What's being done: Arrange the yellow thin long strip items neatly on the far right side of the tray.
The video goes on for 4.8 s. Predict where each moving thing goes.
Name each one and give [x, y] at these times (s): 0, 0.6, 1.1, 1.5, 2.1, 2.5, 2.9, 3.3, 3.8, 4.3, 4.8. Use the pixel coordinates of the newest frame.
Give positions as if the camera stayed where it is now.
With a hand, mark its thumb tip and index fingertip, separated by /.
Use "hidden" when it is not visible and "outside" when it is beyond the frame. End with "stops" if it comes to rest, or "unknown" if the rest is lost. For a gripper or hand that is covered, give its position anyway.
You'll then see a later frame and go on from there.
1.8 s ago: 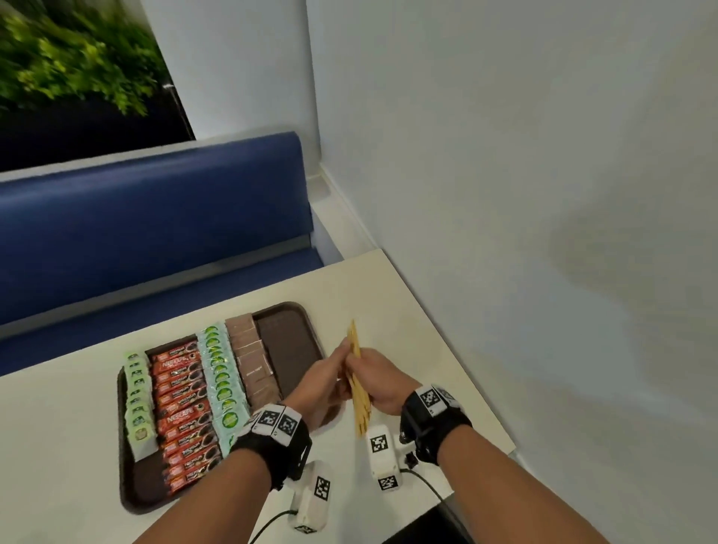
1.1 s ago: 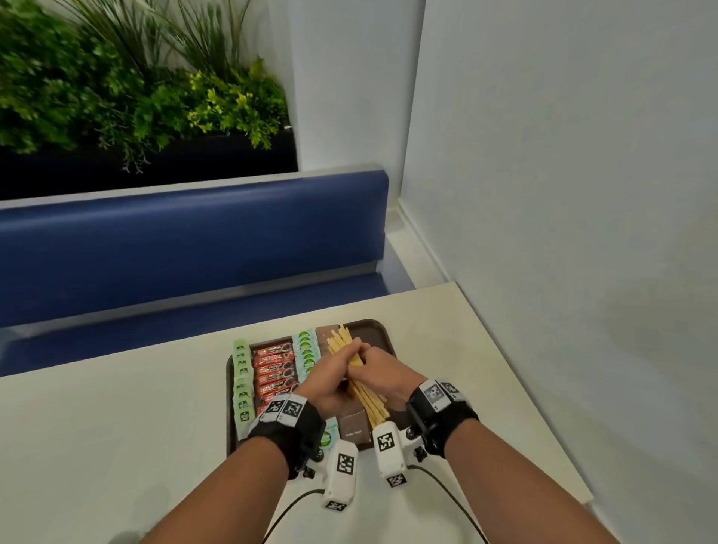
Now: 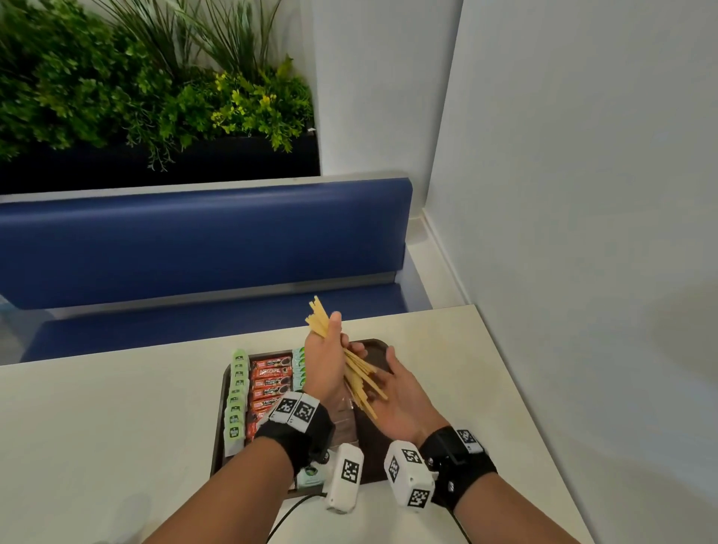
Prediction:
bundle of thin yellow sticks: [343, 357] [350, 345] [353, 348] [365, 352] [356, 353] [351, 382] [358, 409] [359, 412] [354, 416] [360, 371] [363, 379]
left hand: [336, 314]/[345, 335] [366, 305]/[364, 333] [387, 324]/[368, 355] [403, 333]/[377, 353] [386, 327]/[372, 366] [383, 351]/[376, 366] [399, 403]/[384, 404] [400, 406]/[387, 409] [397, 402]/[386, 407] [374, 331]/[374, 357] [372, 339]/[384, 353]
right hand: [386, 351]/[348, 369] [364, 360]/[341, 353] [353, 356]/[334, 355] [352, 338]/[333, 342] [362, 359]/[341, 363] [393, 323]/[356, 337] [346, 315]/[329, 330] [366, 308]/[341, 318] [355, 321]/[330, 323] [389, 364]/[341, 370] [374, 369]/[359, 366]

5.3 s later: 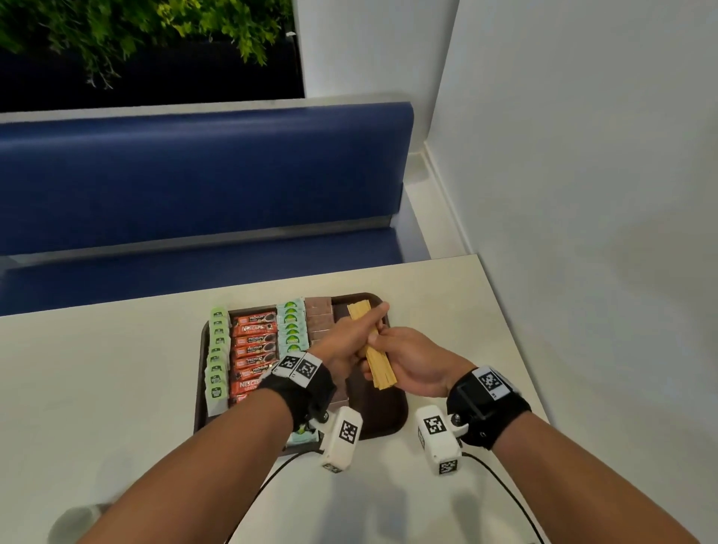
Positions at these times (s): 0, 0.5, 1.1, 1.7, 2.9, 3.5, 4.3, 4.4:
bundle of thin yellow sticks: [371, 344] [379, 347] [375, 373] [371, 389] stops
left hand: [388, 304]/[385, 329] [370, 340]/[381, 349] [367, 369]/[371, 372] [360, 383]/[361, 387] [352, 391]/[358, 396] [351, 390]/[351, 387] [334, 363]/[341, 368] [330, 359]/[337, 367]
right hand: [369, 335]/[351, 340] [371, 339]/[358, 348] [365, 361]/[356, 372] [360, 381]/[369, 394] [379, 389]/[384, 383] [393, 384]/[394, 389] [372, 425]/[368, 392] [373, 424]/[367, 392]

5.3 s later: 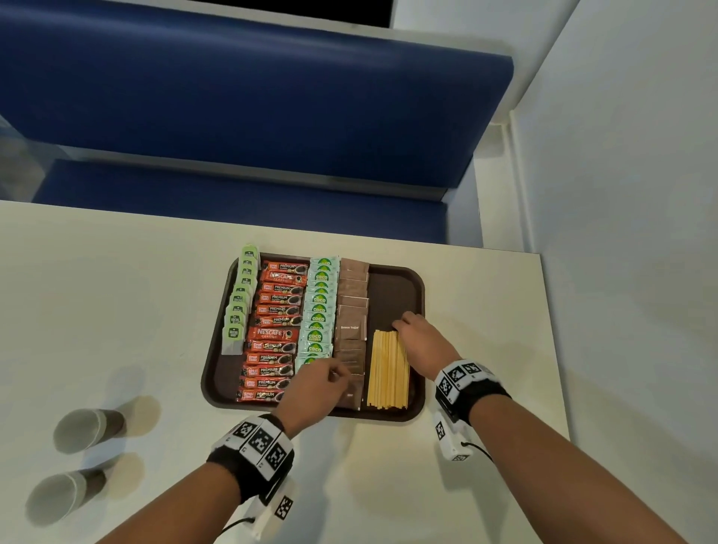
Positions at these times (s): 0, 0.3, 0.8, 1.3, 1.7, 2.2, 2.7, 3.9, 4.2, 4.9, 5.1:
bundle of thin yellow sticks: [388, 369] [390, 369] [389, 371] [391, 370] [391, 370] [395, 369] [456, 356] [514, 341] [518, 342] [522, 344] [524, 344]
brown tray with sachets: [320, 335] [320, 335] [320, 335] [320, 335] [317, 338] [317, 340] [383, 327] [450, 311] [453, 312] stops
left hand: [345, 376]/[350, 378] [333, 377]/[341, 379] [318, 382]/[325, 385] [240, 336]/[238, 326] [206, 364]/[210, 342] [209, 361]/[222, 332] [286, 343]/[292, 319] [358, 336]/[357, 315] [360, 341]/[360, 315] stops
right hand: [411, 343]/[394, 317] [405, 344]/[385, 316] [397, 346]/[376, 325] [427, 330]/[435, 303] [420, 382]/[432, 352] [424, 410]/[433, 356] [483, 398]/[495, 344] [537, 376]/[554, 340] [536, 373]/[550, 346] [541, 380]/[559, 348] [543, 382]/[561, 348]

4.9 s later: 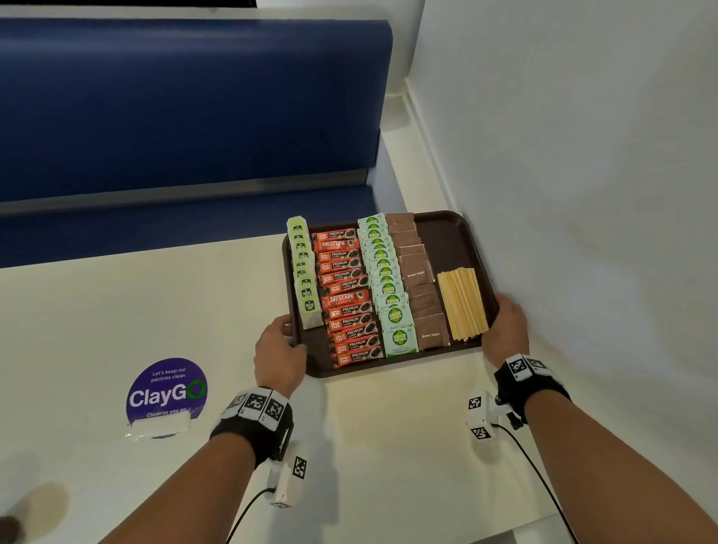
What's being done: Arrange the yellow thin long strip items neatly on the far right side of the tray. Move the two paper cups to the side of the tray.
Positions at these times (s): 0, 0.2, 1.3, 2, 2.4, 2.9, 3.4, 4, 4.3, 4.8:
paper cup: [7, 531] [7, 531] [7, 531] [7, 531] [7, 531] [7, 531] [7, 531] [15, 505] [215, 356] [275, 309]
paper cup: outside outside outside outside outside outside outside outside [147, 455] [274, 357]
left hand: [299, 348]/[294, 319] [299, 348]/[296, 319] [301, 348]/[295, 320] [294, 343]/[284, 319] [222, 415]/[224, 394] outside outside outside [171, 463]/[125, 441] [285, 369]/[263, 344]
right hand: [488, 335]/[497, 299] [490, 336]/[499, 298] [483, 331]/[491, 303] [488, 340]/[501, 305] [406, 353]/[403, 350] [193, 478]/[183, 485] outside outside [199, 387]/[169, 347] [281, 324]/[239, 297]

